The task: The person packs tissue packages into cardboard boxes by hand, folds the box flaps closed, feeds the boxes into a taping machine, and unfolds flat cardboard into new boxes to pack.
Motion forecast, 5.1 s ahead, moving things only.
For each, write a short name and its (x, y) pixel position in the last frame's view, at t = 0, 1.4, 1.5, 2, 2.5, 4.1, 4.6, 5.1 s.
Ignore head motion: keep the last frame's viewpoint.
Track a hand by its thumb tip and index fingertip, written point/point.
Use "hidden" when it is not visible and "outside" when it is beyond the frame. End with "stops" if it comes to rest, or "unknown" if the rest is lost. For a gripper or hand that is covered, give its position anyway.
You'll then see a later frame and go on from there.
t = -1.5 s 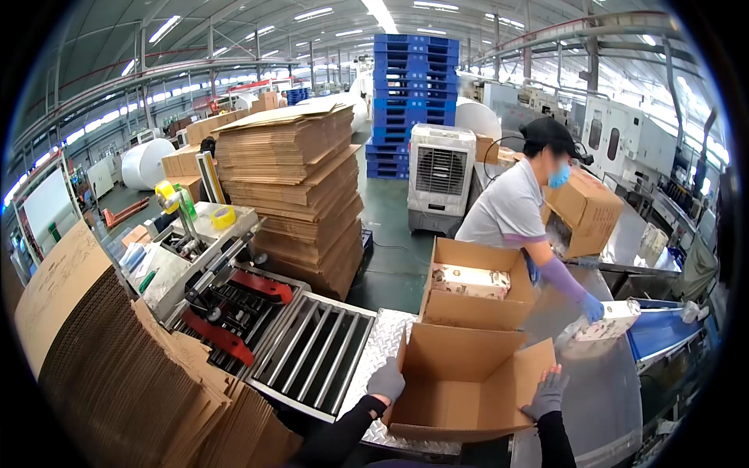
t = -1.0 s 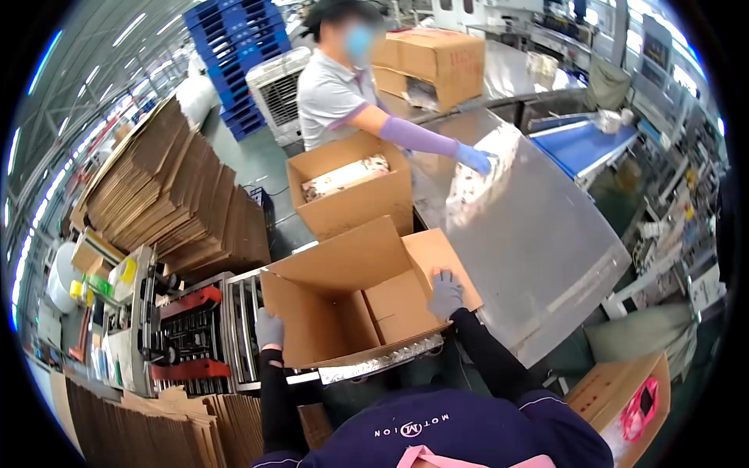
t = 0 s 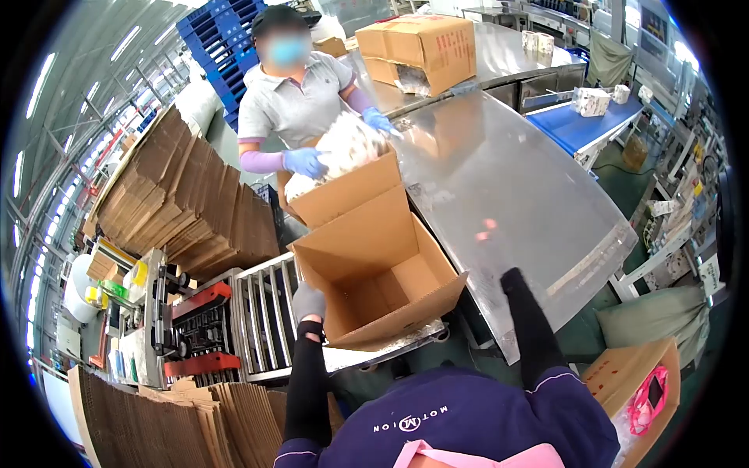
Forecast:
floral tissue package: (620, 94) (620, 94) (620, 94) (620, 94) (620, 94) (509, 107) (503, 124) (497, 147)
left hand: (314, 288)/(308, 290) (318, 283)/(303, 284) (317, 284)/(303, 284) (319, 279)/(303, 276) (316, 282)/(309, 276) (320, 279)/(304, 275) (316, 281)/(299, 268) (439, 199)/(442, 167)
right hand: (485, 237)/(484, 227) (579, 302)/(572, 317) (579, 302)/(571, 316) (580, 303)/(572, 316) (581, 300)/(572, 315) (500, 123)/(493, 110) (474, 145)/(486, 122) (531, 196)/(539, 168)

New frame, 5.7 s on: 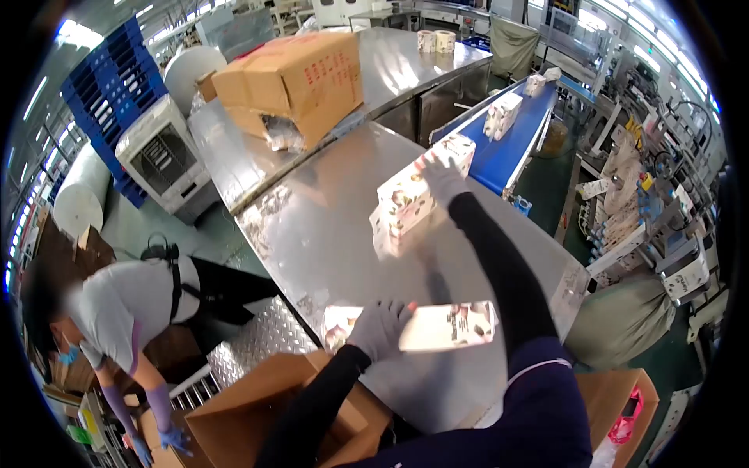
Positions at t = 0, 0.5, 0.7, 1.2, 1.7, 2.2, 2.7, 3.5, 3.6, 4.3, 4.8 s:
floral tissue package: (410, 328) (405, 329) (400, 359) outside (294, 451) hidden hidden hidden hidden hidden hidden
floral tissue package: (424, 181) (411, 230) (432, 253) (258, 360) (333, 439) (326, 426) (328, 420) (328, 420) (328, 420) hidden hidden
floral tissue package: (502, 116) (502, 116) (502, 116) (502, 116) (502, 116) (427, 183) (426, 264) (413, 344) (407, 343) outside (299, 395)
floral tissue package: (535, 84) (535, 84) (535, 84) (535, 84) (535, 84) (535, 84) (535, 84) (535, 84) (418, 185) (443, 308) outside
left hand: (403, 342)/(411, 302) (400, 338)/(403, 305) (398, 361)/(413, 344) (299, 466)/(291, 450) (303, 446)/(289, 437) (308, 445)/(299, 428) (308, 457)/(304, 442) (420, 358)/(431, 318) (418, 349)/(431, 316) outside/(282, 446) (295, 410)/(286, 393)
right hand: (427, 189)/(416, 169) (403, 248)/(406, 202) (460, 277)/(470, 243) (348, 421)/(341, 379) (339, 419)/(325, 403) (409, 187)/(403, 170) (413, 271)/(426, 232) (458, 215)/(450, 183) (410, 185)/(403, 168) (478, 303)/(489, 272) (349, 446)/(318, 428)

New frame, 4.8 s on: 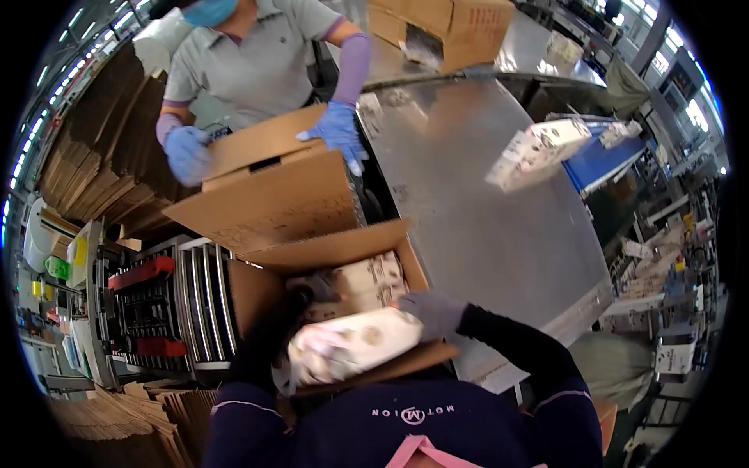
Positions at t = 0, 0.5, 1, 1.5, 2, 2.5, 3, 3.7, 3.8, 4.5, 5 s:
floral tissue package: (353, 344) (398, 334) (392, 338) (379, 332) (375, 331) (364, 349) stops
floral tissue package: (550, 146) (550, 146) (550, 146) (550, 146) (550, 146) (550, 146) (550, 146) (550, 146) (550, 146) (470, 232) (472, 261)
floral tissue package: (614, 135) (614, 135) (614, 135) (614, 135) (614, 135) (614, 135) (614, 135) (614, 135) (614, 135) (614, 135) (476, 190)
small clear plastic packet: hidden hidden hidden hidden outside (409, 307) (377, 279) hidden hidden hidden hidden
left hand: (337, 294)/(334, 273) (381, 343)/(381, 318) (396, 346)/(407, 319) (382, 344)/(394, 318) (377, 341)/(392, 315) (400, 319)/(410, 313) (347, 293)/(348, 294) (376, 282)/(370, 281) (419, 251)/(414, 241) (473, 235)/(492, 208) (500, 268)/(518, 254)
right hand: (411, 337)/(389, 307) (479, 295)/(483, 279) outside outside outside (423, 308)/(417, 297) (377, 279)/(380, 279) (416, 282)/(414, 274) (482, 281)/(484, 274) (551, 161)/(549, 141) (502, 213)/(509, 185)

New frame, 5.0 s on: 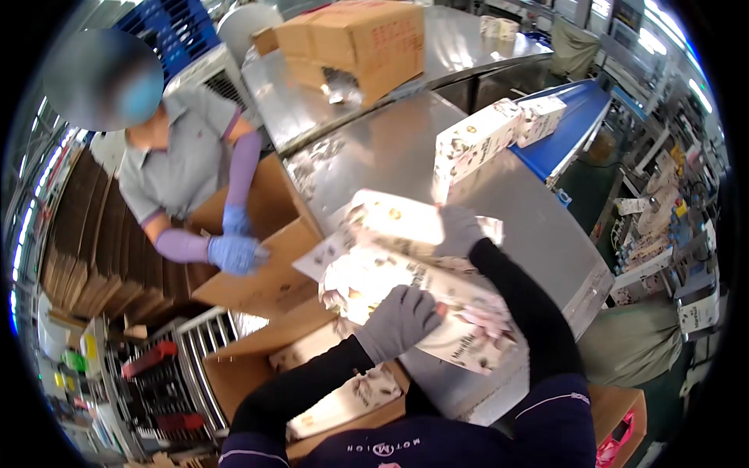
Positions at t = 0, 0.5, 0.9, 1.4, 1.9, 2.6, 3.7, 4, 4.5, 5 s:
brown cardboard box: (310, 380) (310, 380) (310, 380) (253, 388) (220, 396) (210, 398) (127, 394) (133, 416) stops
floral tissue package: (415, 307) (324, 365) (293, 373) (293, 373) (293, 373) hidden hidden hidden hidden hidden
floral tissue package: (415, 225) (373, 234) (307, 343) (285, 337) (285, 337) hidden hidden hidden hidden hidden
left hand: (421, 323)/(439, 304) (307, 390)/(294, 370) (233, 413)/(220, 406) (179, 391)/(177, 387) (209, 384)/(210, 390) (191, 389)/(182, 380) (144, 387)/(136, 383) (200, 425)/(179, 420) unknown
right hand: (437, 248)/(440, 213) (383, 349)/(395, 298) (300, 367)/(287, 342) (330, 353)/(339, 344) (238, 452)/(232, 419) (246, 379)/(254, 364) (155, 376)/(162, 369) (253, 417)/(252, 405) (316, 424)/(315, 409) (354, 422)/(352, 406)

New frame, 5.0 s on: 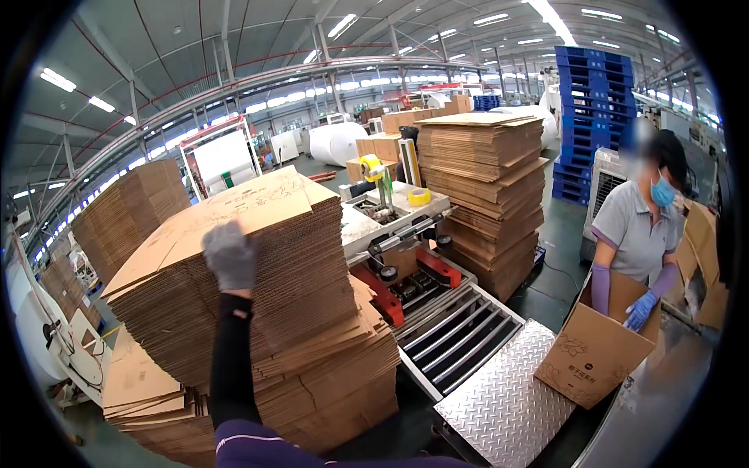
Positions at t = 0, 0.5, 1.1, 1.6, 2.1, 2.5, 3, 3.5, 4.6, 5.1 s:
printed brown cardboard box: (211, 225) (336, 289) (522, 396) (538, 392) (543, 408) (553, 403) (525, 390) (533, 374) (516, 397) (567, 403)
left hand: (264, 230)/(245, 222) (513, 389)/(499, 387) (503, 376)/(499, 363) (506, 345)/(505, 336) (535, 404)/(537, 394) (607, 360)/(604, 340) (526, 350)/(533, 332) (455, 342)/(469, 348) (470, 346)/(471, 337) (542, 365)/(541, 359)
right hand: (487, 464)/(497, 457) (525, 403)/(544, 386) (615, 381)/(627, 372) (607, 423)/(623, 401) outside/(549, 446) (570, 427)/(588, 409) (544, 455)/(532, 447) (593, 427)/(600, 411) (557, 440)/(575, 430) unknown

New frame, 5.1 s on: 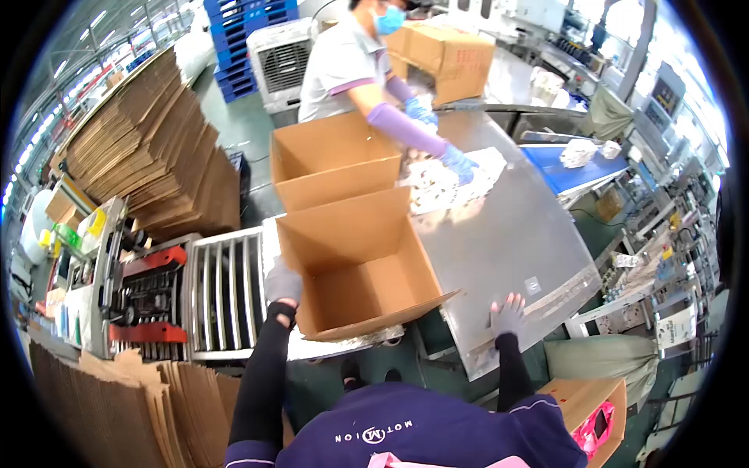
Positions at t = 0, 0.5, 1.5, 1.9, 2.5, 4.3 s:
left hand: (291, 266)/(285, 262) (283, 262)/(276, 251) (308, 272)/(277, 244) (303, 266)/(276, 251) (299, 263)/(275, 238) (298, 255)/(280, 249)
right hand: (496, 304)/(510, 294) (501, 316)/(516, 306) (502, 316)/(517, 306) (506, 316)/(525, 312) stops

